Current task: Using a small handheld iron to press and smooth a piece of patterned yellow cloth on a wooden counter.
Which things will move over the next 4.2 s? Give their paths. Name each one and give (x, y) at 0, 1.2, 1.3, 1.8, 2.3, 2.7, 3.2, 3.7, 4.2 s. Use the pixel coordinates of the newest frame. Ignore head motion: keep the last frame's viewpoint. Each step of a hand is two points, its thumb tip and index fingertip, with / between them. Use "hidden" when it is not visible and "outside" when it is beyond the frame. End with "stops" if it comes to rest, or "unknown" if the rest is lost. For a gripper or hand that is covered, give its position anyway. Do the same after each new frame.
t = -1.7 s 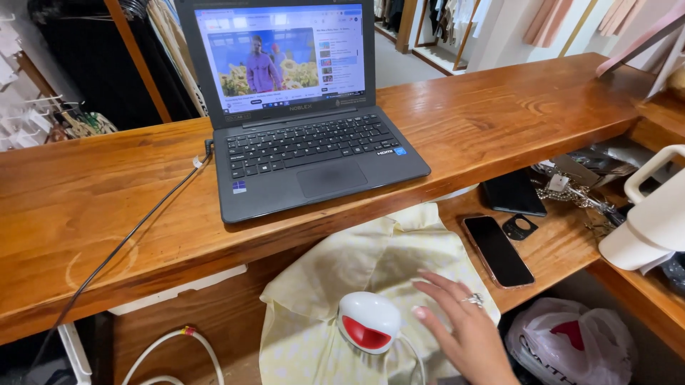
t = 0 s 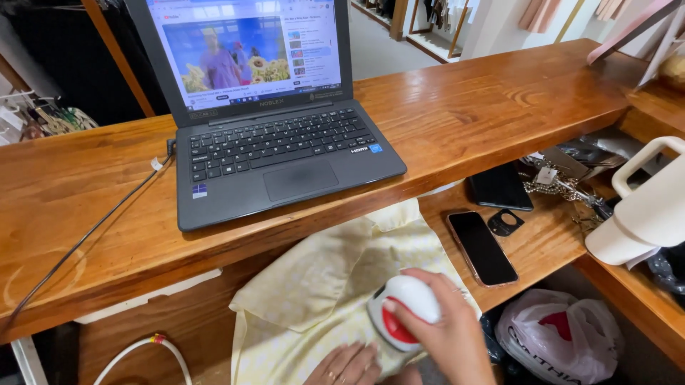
white and red mini iron: (405, 311) (459, 304) (459, 302) (457, 301) (451, 294) (492, 297) (426, 287) (401, 289) (391, 280)
patterned yellow cloth: (348, 299) (352, 303) (351, 298) (343, 292) (332, 299) (344, 295) (343, 300) (340, 309) (340, 309)
left hand: (375, 369)/(378, 366) (309, 265)/(276, 241) (312, 268)/(283, 241) (350, 231)/(337, 223) outside/(429, 325) (480, 354)/(481, 327) (368, 378)/(341, 313) (347, 363)/(326, 308) (348, 360)/(327, 306)
right hand: (388, 307)/(401, 276) (445, 291)/(459, 271) (447, 291)/(458, 271) (446, 292)/(458, 271) (437, 280)/(452, 260) (479, 283)/(500, 261) (413, 278)/(427, 256) (380, 290)/(399, 265) (370, 267)/(395, 259)

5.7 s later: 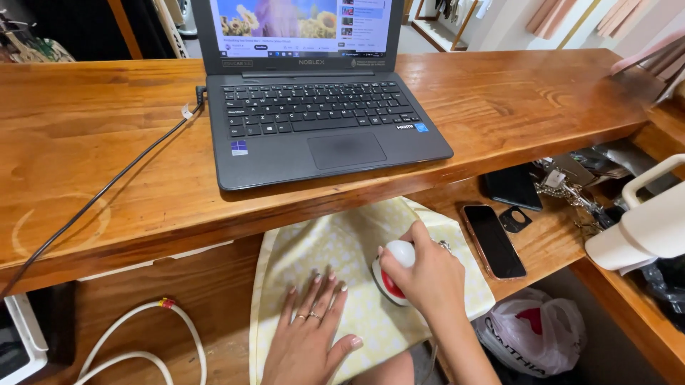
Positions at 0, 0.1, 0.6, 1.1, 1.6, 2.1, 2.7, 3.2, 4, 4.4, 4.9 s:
white and red mini iron: (396, 269) (397, 271) (385, 271) (372, 277) (362, 268) (335, 278) (327, 288) (306, 282) (296, 285) (293, 279) (291, 291)
left hand: (360, 340)/(345, 287) (343, 346)/(325, 292) (306, 349)/(291, 296) (305, 349)/(290, 296) (302, 346)/(272, 290) (299, 340)/(254, 285) (303, 341)/(236, 283) (304, 343)/(236, 286) (308, 345)/(233, 286) (290, 350)/(243, 293) (304, 374)/(227, 294)
right hand: (382, 252)/(409, 251) (382, 257)/(407, 252) (366, 272)/(385, 253) (354, 280)/(372, 256) (341, 262)/(364, 246) (309, 277)/(331, 255) (297, 291)/(321, 268) (273, 276)/(296, 255) (259, 284)/(283, 262) (254, 274)/(280, 257) (249, 289)/(282, 272)

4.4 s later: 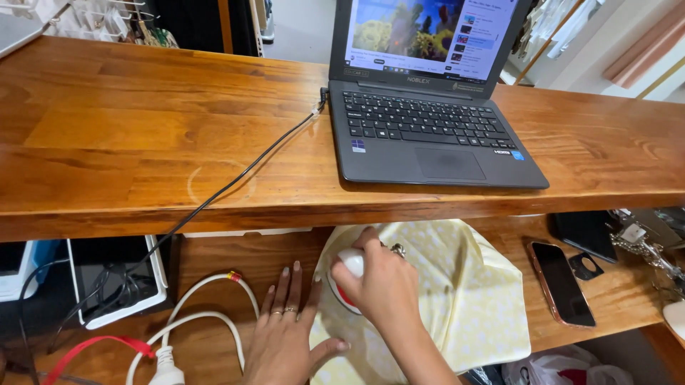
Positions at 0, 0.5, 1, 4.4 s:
white and red mini iron: (348, 278) (345, 289) (338, 282) (306, 301)
patterned yellow cloth: (421, 297) (421, 297) (421, 297) (405, 305)
left hand: (348, 343)/(319, 279) (352, 370)/(311, 275) (351, 368)/(309, 276) (268, 303)/(261, 300)
right hand: (336, 262)/(358, 253) (329, 275)/(359, 266) (327, 268)/(352, 261) (490, 343)/(479, 326)

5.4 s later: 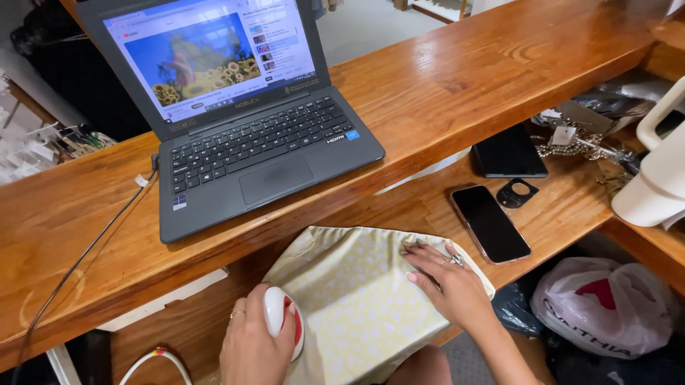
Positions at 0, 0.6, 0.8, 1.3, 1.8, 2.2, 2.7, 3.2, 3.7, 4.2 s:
white and red mini iron: (281, 320) (347, 306) (355, 288) (376, 277) (375, 278) (377, 279) (400, 262) (408, 255) (394, 249) (383, 255)
left hand: (290, 309)/(267, 287) (372, 295)/(351, 281) (373, 272)/(358, 262) (392, 262)/(378, 254) (391, 264)/(378, 251) (393, 272)/(381, 253) (417, 252)/(407, 238) (438, 231)/(408, 223) (350, 284)/(346, 259) (320, 285)/(304, 244)
right hand: (408, 276)/(403, 255) (412, 274)/(403, 256) (412, 275)/(403, 255) (426, 274)/(409, 256) (446, 283)/(457, 257) (430, 290)/(432, 267) (436, 285)/(456, 251) (450, 277)/(455, 249) (380, 250)/(392, 222) (359, 252)/(376, 233)

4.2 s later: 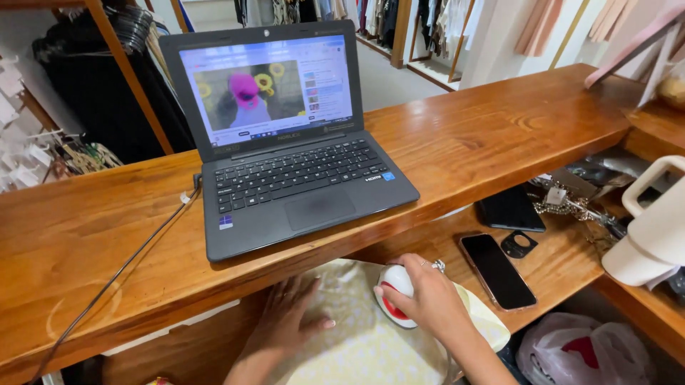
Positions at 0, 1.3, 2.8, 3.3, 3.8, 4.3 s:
white and red mini iron: (397, 294) (362, 276) (323, 274) (319, 271) (317, 274) (306, 279)
left hand: (334, 321)/(317, 277) (308, 323)/(289, 277) (306, 322)/(285, 276) (306, 321)/(286, 274) (305, 329)/(289, 277) (305, 336)/(283, 279)
right hand: (379, 289)/(395, 271) (348, 270)/(370, 239) (327, 256)/(343, 249) (322, 260)/(337, 253) (334, 277)/(346, 270) (306, 261)/(320, 255)

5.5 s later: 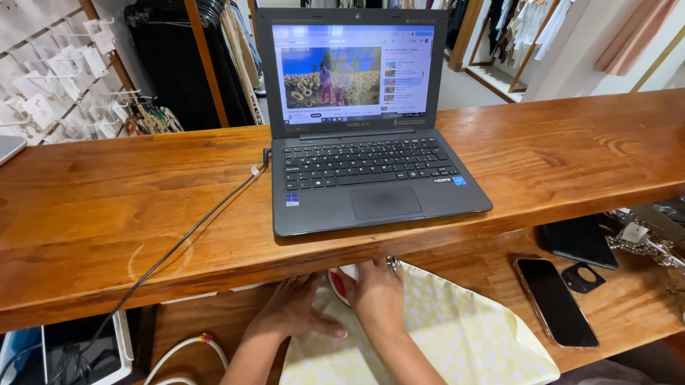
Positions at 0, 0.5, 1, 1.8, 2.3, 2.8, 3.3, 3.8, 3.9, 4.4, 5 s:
white and red mini iron: (345, 282) (341, 286) (341, 282) (329, 286) (326, 300) (318, 309) (315, 319) (311, 327) (308, 324) (310, 331) (316, 342)
left hand: (343, 338)/(330, 266) (325, 347)/(315, 282) (313, 367)/(317, 293) (306, 381)/(310, 288) (306, 384)/(309, 289) outside/(304, 289) outside/(305, 286) outside/(308, 284) outside/(308, 284) (303, 354)/(309, 290) (324, 305)/(270, 293)
right hand: (336, 271)/(357, 258) (330, 276)/(354, 258) (332, 270)/(354, 260) (316, 276)/(343, 260) (315, 302)/(336, 271) (311, 311)/(334, 293) (312, 318)/(328, 303) (308, 327)/(320, 305) (301, 325)/(318, 305) (285, 349)/(314, 296) (453, 317)/(449, 292)

